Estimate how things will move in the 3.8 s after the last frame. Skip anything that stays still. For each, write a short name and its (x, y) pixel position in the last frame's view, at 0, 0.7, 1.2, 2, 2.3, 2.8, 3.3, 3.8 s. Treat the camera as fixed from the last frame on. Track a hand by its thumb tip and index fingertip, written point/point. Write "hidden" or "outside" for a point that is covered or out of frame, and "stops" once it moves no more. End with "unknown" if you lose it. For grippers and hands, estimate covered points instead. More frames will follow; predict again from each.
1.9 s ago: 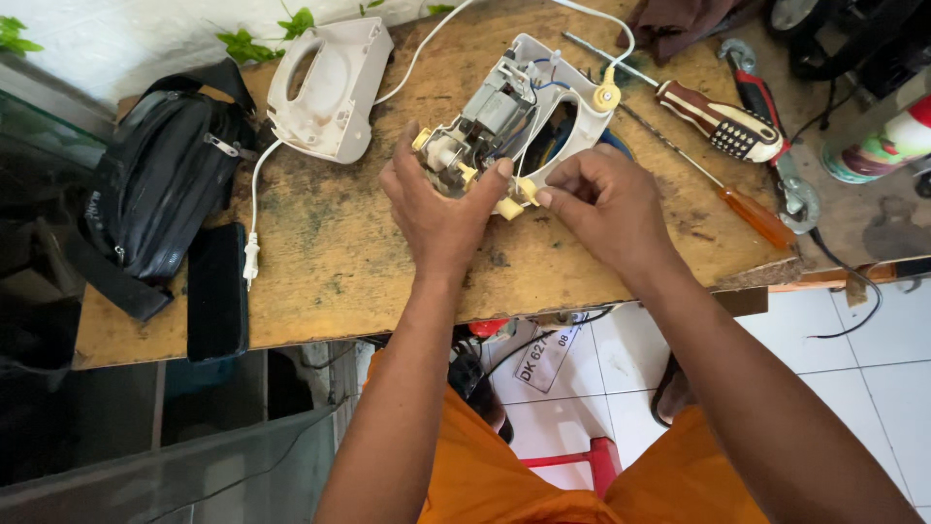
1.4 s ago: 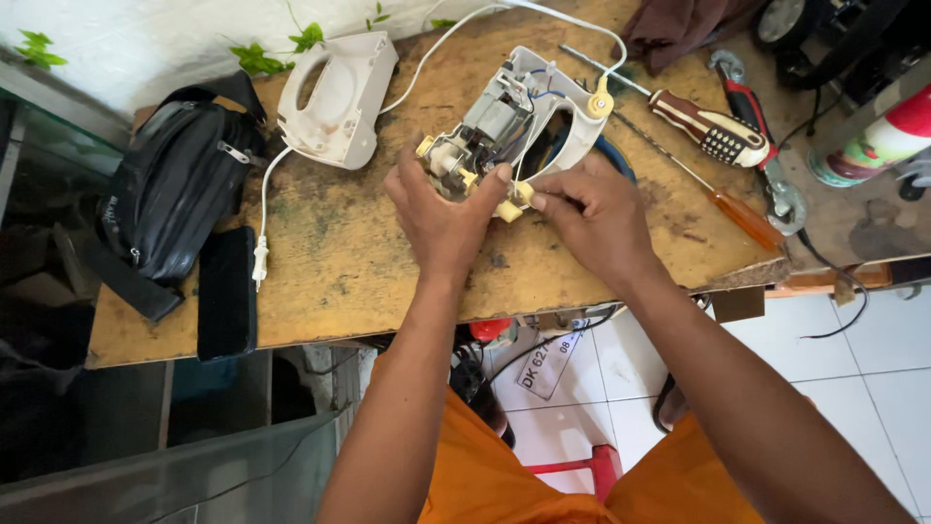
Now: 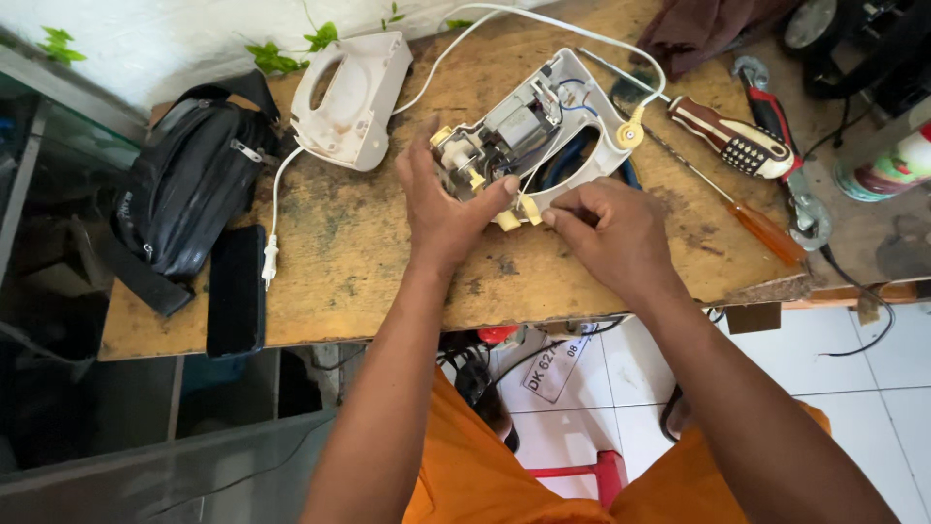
white hand mixer body with motor and cord: (535, 137) (530, 141) (525, 140) (531, 138) (529, 139) (530, 135) (521, 134) (544, 116)
left hand: (519, 185)/(433, 117) (519, 187)/(427, 119) (506, 185)/(433, 122) (504, 186)/(433, 120) (507, 189)/(433, 120) (522, 191)/(423, 113) (519, 183)/(411, 111) (496, 180)/(431, 155)
right hand: (548, 218)/(553, 209) (555, 211)/(556, 194) (545, 221)/(550, 213) (547, 223)/(551, 212) (546, 217)/(552, 219) (567, 235)/(565, 207) (712, 170)/(713, 153) (394, 148)/(390, 136)

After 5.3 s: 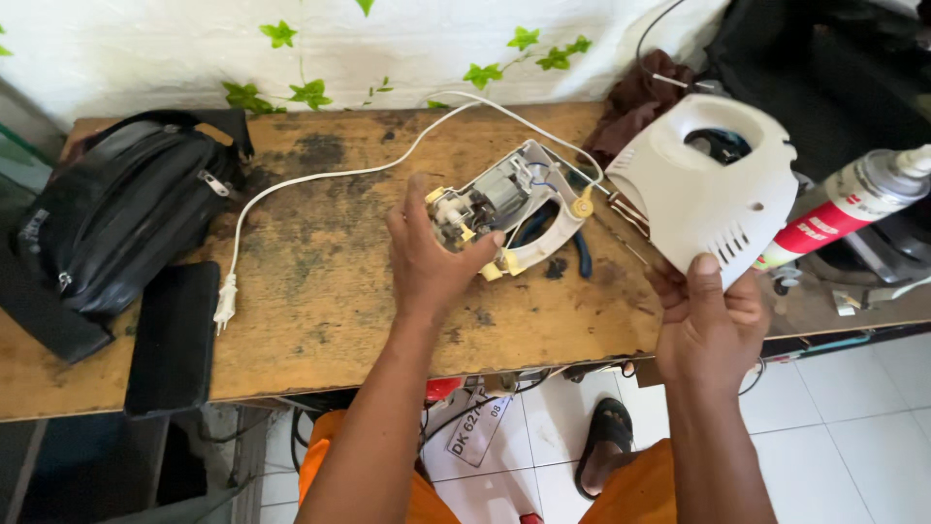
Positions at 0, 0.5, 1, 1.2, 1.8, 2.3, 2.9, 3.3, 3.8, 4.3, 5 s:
white hand mixer body with motor and cord: (509, 204) (511, 205) (511, 206) (506, 205) (508, 208) (507, 204) (500, 203) (498, 250) (504, 208) (500, 211) (487, 258)
white vented mixer cover: (706, 186) (676, 232) (639, 235) (639, 235) (630, 237) (632, 232) (628, 209) (540, 177) (596, 135) (578, 151) (500, 186)
right hand: (706, 261)/(709, 240) (686, 285)/(661, 271) (600, 318)/(583, 318) (600, 328)/(578, 319) (658, 297)/(658, 265) (661, 306)/(668, 286) (649, 288)/(647, 265) (539, 263)/(557, 225) (591, 214)/(613, 194) (568, 231)/(595, 202) (508, 259)/(519, 221)

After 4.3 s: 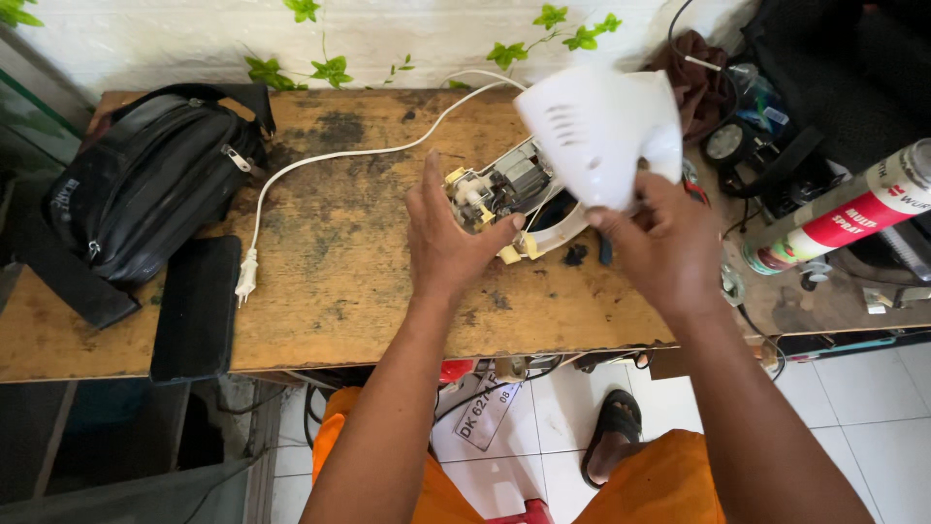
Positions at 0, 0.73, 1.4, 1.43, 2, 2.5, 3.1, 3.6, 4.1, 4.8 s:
white hand mixer body with motor and cord: (521, 194) (506, 240) (485, 235) (485, 237) (494, 232) (507, 203) (511, 191) (515, 195) stops
white vented mixer cover: (604, 134) (521, 169) (524, 171) (525, 172) (522, 176) (507, 181) (511, 174) (511, 179) (515, 182) (516, 186)
left hand: (525, 223)/(431, 150) (517, 227)/(426, 155) (491, 247)/(412, 149) (487, 246)/(411, 149) (468, 241)/(439, 168) (487, 206)/(440, 191) (473, 180)/(443, 164) (483, 160)/(447, 178) (464, 159)/(449, 166) (489, 191)/(479, 175)
right hand: (589, 216)/(619, 187) (526, 243)/(539, 204) (524, 243)/(539, 206) (526, 244)/(540, 207) (522, 254)/(535, 217) (588, 180)/(596, 184) (586, 164)/(593, 135) (576, 174)/(589, 147) (579, 175)/(590, 152) (568, 154)/(586, 131)

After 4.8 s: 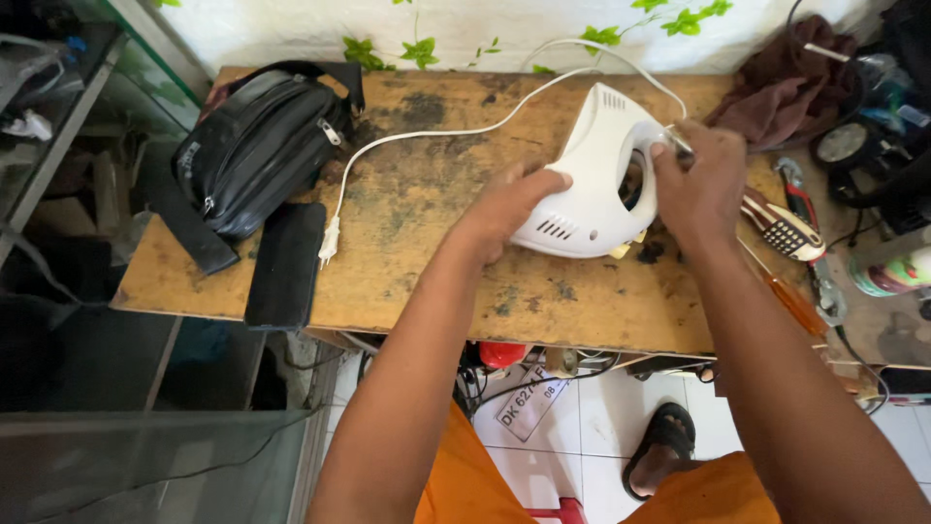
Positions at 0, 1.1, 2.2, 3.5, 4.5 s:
white hand mixer body with motor and cord: (594, 189) (557, 225) (562, 222) (579, 230) (578, 228)
white vented mixer cover: (594, 178) (575, 193) (583, 193) stops
left hand: (569, 180)/(557, 164) (510, 196)/(478, 143) (499, 169)/(518, 169) (536, 240)/(519, 162) (533, 228)/(519, 161)
right hand: (654, 148)/(678, 124) (577, 216)/(564, 165) (616, 286)/(644, 195) (637, 275)/(647, 178) (663, 248)/(661, 196)

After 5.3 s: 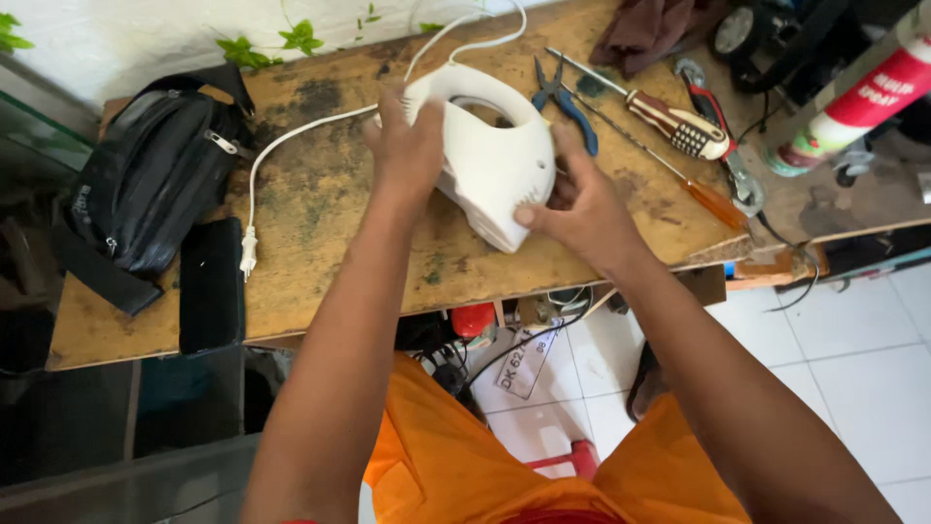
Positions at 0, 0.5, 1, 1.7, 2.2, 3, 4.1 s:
white vented mixer cover: (486, 146) (482, 157) (481, 161) (482, 165) (485, 167) (481, 164) (473, 154)
left hand: (428, 104)/(403, 86) (474, 114)/(422, 72) (483, 114)/(430, 64) (488, 134)/(455, 65) (488, 138)/(460, 67) (486, 133)/(459, 69) (454, 259)/(428, 167)
right hand: (516, 211)/(556, 126) (519, 238)/(555, 135) (523, 228)/(552, 146) (532, 225)/(548, 141) (535, 221)/(547, 134) (515, 186)/(542, 118) (500, 144)/(522, 78)

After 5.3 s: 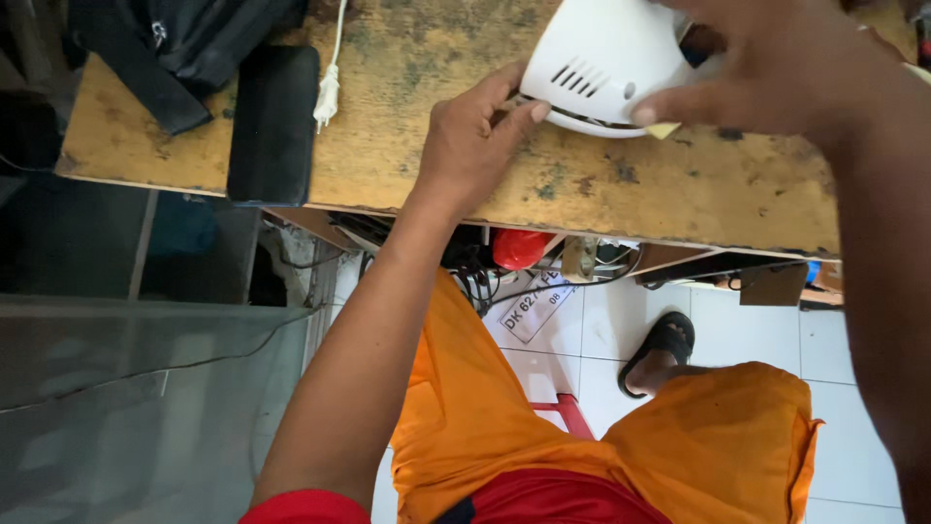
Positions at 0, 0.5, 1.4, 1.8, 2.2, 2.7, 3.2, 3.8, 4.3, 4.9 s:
white hand mixer body with motor and cord: (599, 111) (624, 83) (630, 54) (652, 51) (666, 44) (666, 63) (685, 64) (682, 72) (676, 115) (679, 79)
white vented mixer cover: (611, 61) (624, 35) (629, 28) (651, 29) (667, 24) (674, 40) (685, 45) (677, 56) (665, 95) (654, 66)
left hand: (541, 104)/(537, 56) (546, 98)/(533, 18) outside/(541, 17) outside outside/(582, 6) outside/(587, 10) (718, 66)/outside (691, 91)/outside (645, 134)/(716, 9) (662, 104)/outside
right hand: (645, 114)/(648, 1) (668, 50)/outside (714, 30)/outside (712, 37)/outside (717, 52)/outside outside (844, 49)/(844, 10) (795, 63)/(766, 39) (808, 64)/(800, 37) (797, 69)/(805, 26)

